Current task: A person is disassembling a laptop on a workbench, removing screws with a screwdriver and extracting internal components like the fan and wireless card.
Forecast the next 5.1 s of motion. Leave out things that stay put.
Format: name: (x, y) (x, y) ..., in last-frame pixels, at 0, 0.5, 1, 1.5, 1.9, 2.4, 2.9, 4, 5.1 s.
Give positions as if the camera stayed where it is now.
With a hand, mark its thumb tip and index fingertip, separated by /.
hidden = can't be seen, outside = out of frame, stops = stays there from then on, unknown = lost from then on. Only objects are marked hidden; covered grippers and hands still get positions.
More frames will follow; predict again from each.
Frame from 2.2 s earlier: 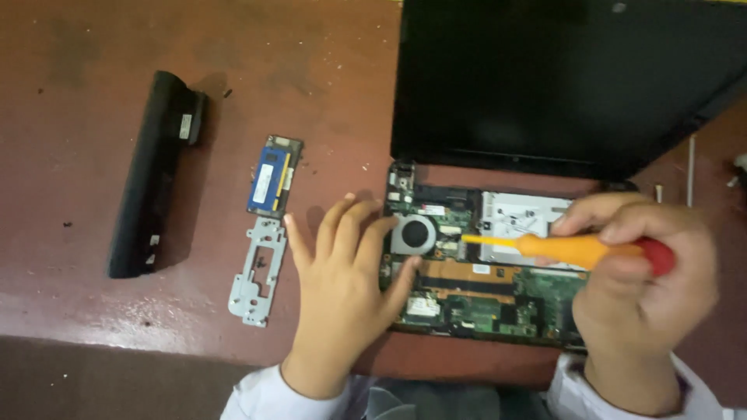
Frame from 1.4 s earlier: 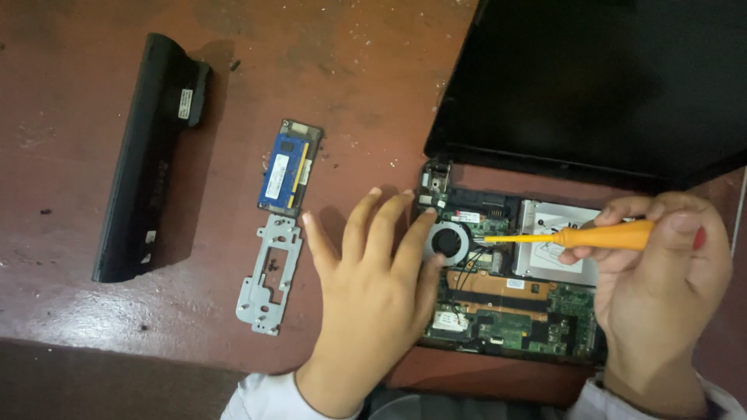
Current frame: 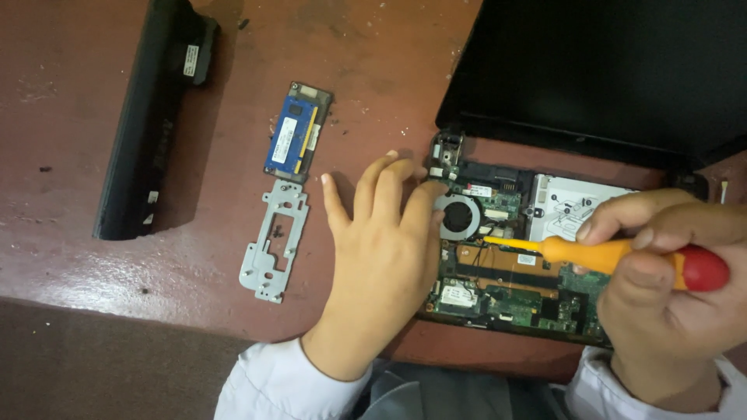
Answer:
yellow screwdriver with red cap: (595, 255) (567, 185) (549, 183) (548, 180) (548, 177) (533, 193) (520, 173) (525, 161) (578, 207)
left hand: (430, 216)/(437, 191) (431, 210)/(431, 190) (430, 210)/(430, 194) (431, 211)/(429, 194) (430, 212)/(431, 195) (431, 212)/(429, 196) (427, 208)/(428, 193) (433, 215)/(433, 199) (439, 201)/(431, 215)
right hand: (635, 239)/(649, 233) (557, 176)/(620, 156) (535, 171)/(595, 151) (533, 164)/(590, 150) (534, 159)/(596, 140) (502, 192)/(561, 170) (528, 177)/(531, 149) (545, 173)/(571, 124) (585, 180)/(651, 190)

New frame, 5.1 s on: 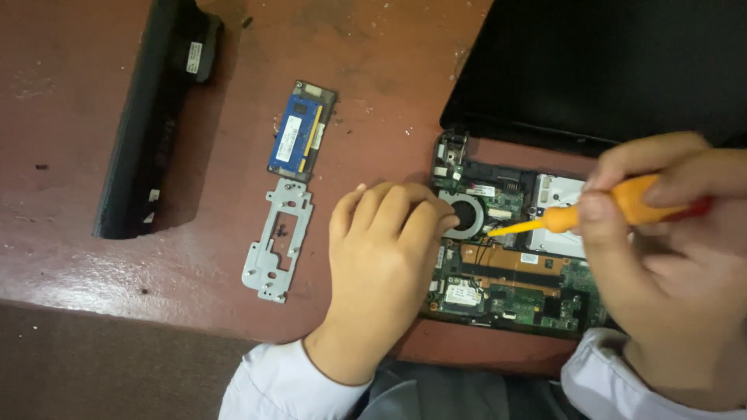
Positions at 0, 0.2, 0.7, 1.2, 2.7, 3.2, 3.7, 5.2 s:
yellow screwdriver with red cap: (589, 212) (581, 217) (579, 214) (601, 260) (636, 264) (637, 267) (602, 239) hidden
left hand: (447, 205)/(439, 219) (449, 206)/(441, 218) (452, 207)/(440, 216) (453, 207)/(443, 216) (466, 229)/(466, 232) (473, 229)/(469, 232) (474, 233)/(471, 230) (370, 72)/(389, 71)
right hand: (596, 185)/(664, 196) (578, 193)/(640, 202) (575, 197)/(634, 210) (601, 257)/(678, 278) (639, 276)/(648, 259) (584, 276)/(618, 253) (579, 222)/(610, 214) unknown

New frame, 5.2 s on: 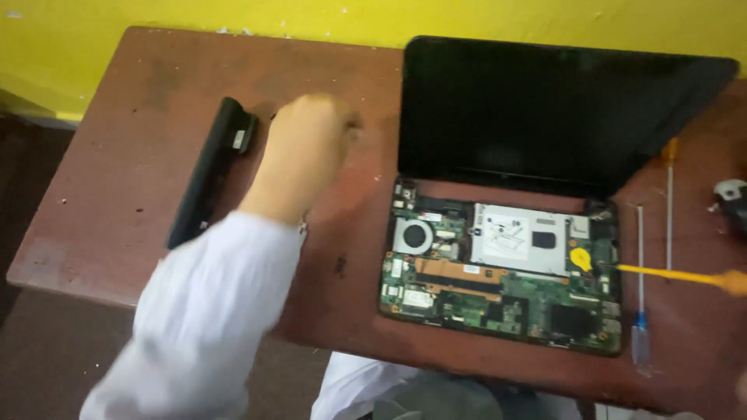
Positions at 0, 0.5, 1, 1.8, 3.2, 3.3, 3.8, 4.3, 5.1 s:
yellow screwdriver with red cap: hidden hidden (570, 258) (510, 232) (543, 244) (543, 246) (592, 255) (693, 341) (507, 300)
small silver cooling fan: (413, 236) (413, 236) (413, 236) (419, 237) (371, 112) stops
left hand: (341, 137)/(356, 135) (342, 134)/(363, 129) (399, 253)/(398, 230) (407, 255)/(411, 227) (357, 123)/(378, 96) (322, 93)/(359, 79) (351, 230)/(371, 199) (452, 315)/(439, 263) (406, 281)/(410, 283)

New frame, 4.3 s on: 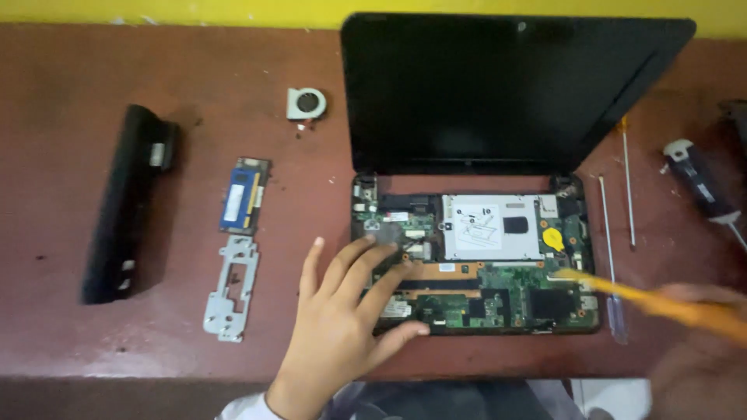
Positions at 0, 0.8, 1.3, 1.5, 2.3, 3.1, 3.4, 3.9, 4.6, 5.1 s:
yellow screwdriver with red cap: (659, 303) (486, 302) (483, 297) (479, 299) (439, 299) (425, 298) (442, 307) (447, 301) (443, 307) (437, 299)
left hand: (428, 323)/(407, 268) (374, 294)/(379, 296) (364, 301)/(382, 283) (372, 302)/(384, 267) (381, 302)/(381, 264) (397, 303)/(375, 287) (408, 312)/(386, 296) (432, 333)/(388, 303) (433, 329)/(391, 288) (424, 322)/(403, 267)
right hand: (697, 296)/(655, 302) (520, 328)/(530, 301) (516, 315)/(527, 287) (520, 322)/(533, 304) (458, 320)/(451, 323) (416, 299)/(451, 286) (427, 317)/(445, 288) (460, 291)/(439, 277) (421, 318)/(427, 305) (443, 312)/(440, 289)

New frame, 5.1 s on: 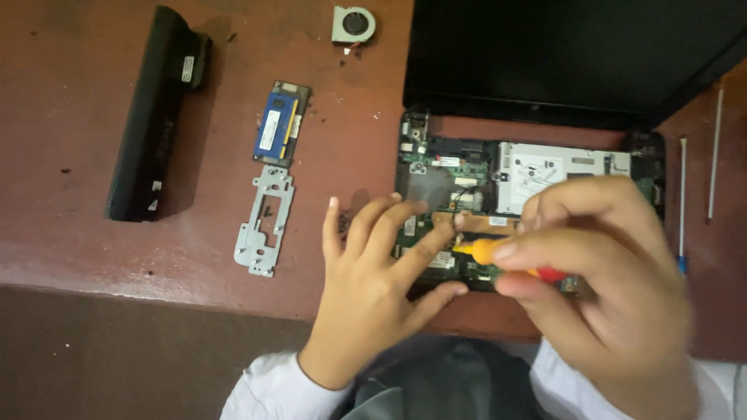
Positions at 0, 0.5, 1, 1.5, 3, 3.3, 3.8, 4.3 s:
yellow screwdriver with red cap: (502, 253) (510, 241) (501, 246) (514, 240) (527, 237) (515, 231) (498, 244) (514, 236)
left hand: (467, 282)/(450, 220) (464, 283)/(432, 197) (463, 286)/(429, 197) (468, 291)/(438, 217) (294, 222)/(310, 213) (347, 236)/(349, 211) (447, 265)/(432, 237) (442, 259)/(429, 234)
right hand: (510, 268)/(507, 243) (537, 247)/(522, 232) (547, 259)/(518, 252) (559, 245)/(538, 222) (547, 257)/(553, 220) (516, 240)/(525, 235) (494, 253)/(506, 228) (538, 246)/(533, 211)

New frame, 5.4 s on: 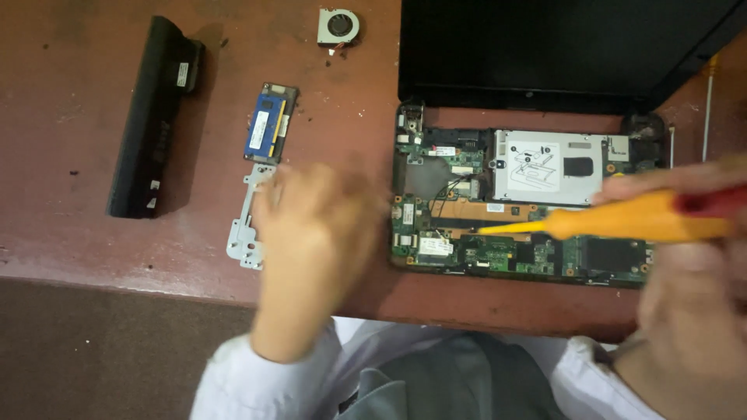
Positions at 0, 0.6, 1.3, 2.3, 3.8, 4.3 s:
yellow screwdriver with red cap: (619, 219) (654, 221) (510, 221) (538, 218) (453, 206) (457, 196)
left hand: (370, 198)/(375, 193) (329, 178)/(328, 169) (433, 252)/(407, 222) (431, 250)/(404, 221) (436, 251)/(405, 219) (439, 253)/(409, 220)
right hand: (669, 219)/(634, 188) outside/(723, 185) (550, 230)/(567, 184) (576, 224)/(584, 191) (449, 227)/(465, 220) (472, 190)/(451, 188)

